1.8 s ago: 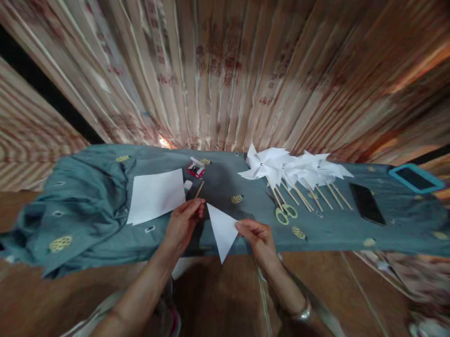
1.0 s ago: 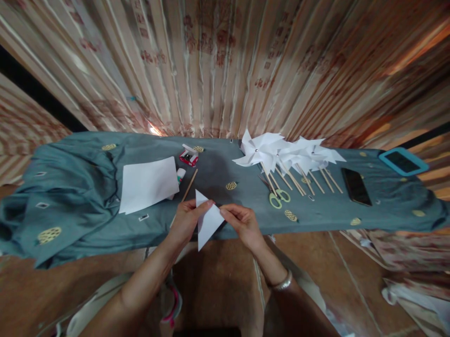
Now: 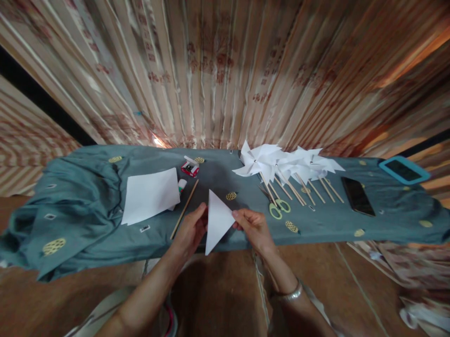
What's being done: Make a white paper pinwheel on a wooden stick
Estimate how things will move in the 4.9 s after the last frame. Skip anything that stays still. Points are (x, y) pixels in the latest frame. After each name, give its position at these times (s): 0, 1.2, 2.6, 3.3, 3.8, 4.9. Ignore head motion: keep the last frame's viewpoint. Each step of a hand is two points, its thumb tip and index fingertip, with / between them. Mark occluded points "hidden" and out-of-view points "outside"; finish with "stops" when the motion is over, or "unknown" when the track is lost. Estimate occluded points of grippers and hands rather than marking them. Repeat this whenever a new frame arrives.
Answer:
creased white paper square: (217, 219) (198, 219) (216, 210) (228, 208) stops
left hand: (210, 203)/(218, 210) (195, 205)/(197, 209) (204, 200)/(204, 202) (209, 206)/(206, 209) (205, 203)/(203, 206) (208, 204)/(205, 206)
right hand: (230, 211)/(232, 224) (210, 219)/(210, 217) (234, 209)/(233, 216) (252, 208)/(253, 214) (268, 203)/(264, 198) (274, 198)/(271, 196)

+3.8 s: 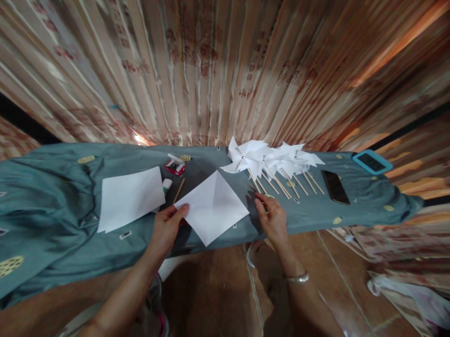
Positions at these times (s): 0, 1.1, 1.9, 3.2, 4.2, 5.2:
creased white paper square: (213, 206) (215, 208) (208, 199) (189, 186) (174, 175) (174, 175)
green-handled scissors: (259, 195) (261, 195) (255, 210) (211, 205) (191, 232) (190, 231)
left hand: (192, 205)/(190, 207) (195, 206)/(193, 207) (188, 201)/(188, 203) (197, 207)/(193, 206) (183, 195)/(180, 196) (183, 198)/(180, 197)
right hand: (256, 200)/(252, 196) (261, 195)/(259, 192) (260, 216)/(258, 209) (205, 210)/(212, 196) (196, 240)/(189, 230) (195, 236)/(188, 227)

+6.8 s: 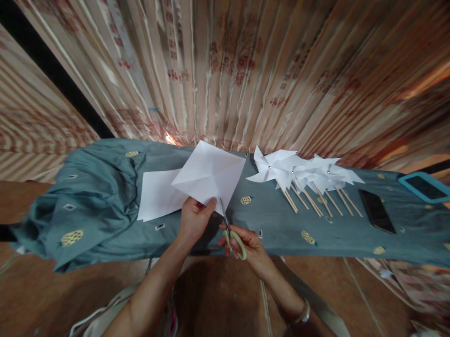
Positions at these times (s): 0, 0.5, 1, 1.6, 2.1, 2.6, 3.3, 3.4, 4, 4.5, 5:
creased white paper square: (212, 175) (211, 175) (217, 178) (219, 181) (219, 181) (221, 185) (227, 190) (227, 190) (205, 182) (248, 215) (246, 218)
green-handled scissors: (229, 230) (230, 231) (233, 231) (235, 232) (234, 232) (237, 232) (242, 233) (242, 233) (261, 235) (286, 211) (282, 213)
left hand: (217, 198)/(214, 197) (217, 198)/(214, 196) (222, 203)/(218, 203) (225, 207)/(220, 204) (226, 209)/(220, 206) (230, 213)/(221, 208) (234, 219)/(226, 218) (233, 219)/(225, 221) (215, 208)/(208, 203) (239, 231)/(236, 228) (242, 230)/(237, 219)
right hand: (229, 240)/(218, 227) (228, 241)/(221, 228) (230, 240)/(221, 227) (231, 241)/(223, 229) (232, 241)/(225, 232) (234, 242)/(228, 226) (237, 239)/(229, 225) (237, 240)/(229, 226) (271, 247)/(247, 235) (277, 216)/(271, 204) (269, 219)/(265, 208)

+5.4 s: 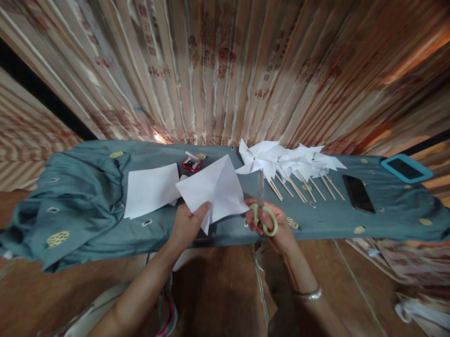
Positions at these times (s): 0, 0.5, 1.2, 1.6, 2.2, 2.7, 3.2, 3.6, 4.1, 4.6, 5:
creased white paper square: (214, 192) (209, 185) (209, 184) (209, 183) (207, 182) (207, 183) (197, 178) (231, 211) (237, 187) (210, 186) (197, 175)
green-handled scissors: (262, 210) (230, 232) (220, 228) (219, 226) (218, 226) (218, 225) (247, 226) (263, 204) (266, 198) (244, 204) (228, 237)
left hand: (211, 204)/(210, 202) (205, 195)/(206, 204) (204, 193)/(210, 196) (205, 193)/(212, 196) (205, 193)/(213, 197) (205, 194)/(213, 197) (195, 189)/(200, 191) (223, 213)/(219, 231) (207, 195)/(220, 202) (203, 193)/(205, 190) (190, 188)/(193, 184)
right hand: (256, 211)/(244, 204) (231, 240)/(220, 237) (215, 234)/(210, 231) (210, 231)/(214, 237) (207, 232)/(213, 237) (208, 231)/(213, 236) (245, 237)/(234, 228) (251, 212)/(251, 201) (252, 195)/(254, 194) (236, 201)/(233, 198) (229, 244)/(216, 240)

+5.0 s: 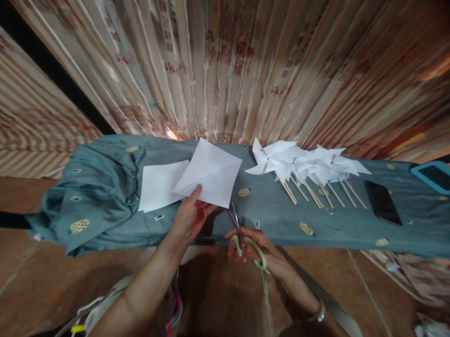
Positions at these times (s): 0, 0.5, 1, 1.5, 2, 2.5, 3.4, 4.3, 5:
creased white paper square: (210, 172) (220, 179) (222, 180) (219, 179) (220, 181) (220, 181) (224, 189) (227, 191) (230, 194)
left hand: (203, 186)/(206, 181) (212, 189)/(214, 187) (212, 191)/(214, 189) (210, 190)/(213, 186) (209, 190)/(213, 186) (208, 190)/(213, 185) (213, 195)/(217, 189) (217, 198)/(219, 195) (220, 200)/(221, 194)
right hand: (243, 245)/(228, 240) (242, 243)/(229, 236) (239, 240)/(227, 234) (236, 240)/(228, 236) (235, 243)/(227, 236) (233, 242)/(226, 237) (232, 240)/(227, 235) (232, 237)/(227, 233) (234, 236)/(228, 230)

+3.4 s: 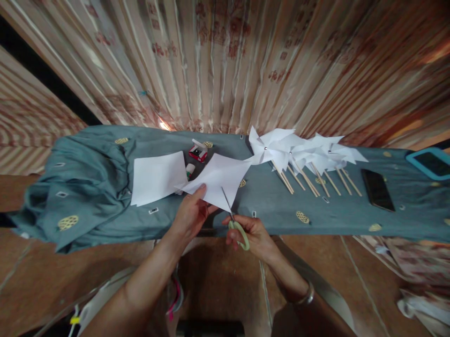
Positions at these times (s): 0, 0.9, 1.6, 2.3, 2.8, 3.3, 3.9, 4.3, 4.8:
creased white paper square: (219, 180) (223, 183) (226, 185) (226, 186) (225, 185) (216, 187) (234, 202) (243, 201) (236, 196)
green-handled scissors: (235, 225) (236, 223) (238, 221) (239, 220) (238, 220) (236, 226) (276, 211) (282, 201) (271, 199)
left hand: (208, 186)/(211, 180) (212, 190)/(214, 186) (215, 192)/(216, 185) (217, 193)/(219, 189) (216, 192)/(219, 187) (206, 187)/(210, 182) (224, 198)/(225, 198) (224, 195)/(228, 200) (235, 203)/(231, 191)
right hand: (228, 231)/(223, 226) (228, 229)/(223, 224) (230, 227)/(224, 221) (231, 226)/(221, 218) (227, 226)/(221, 222) (232, 233)/(225, 225) (262, 211)/(271, 189) (266, 204)/(268, 195) (256, 199)/(258, 193)

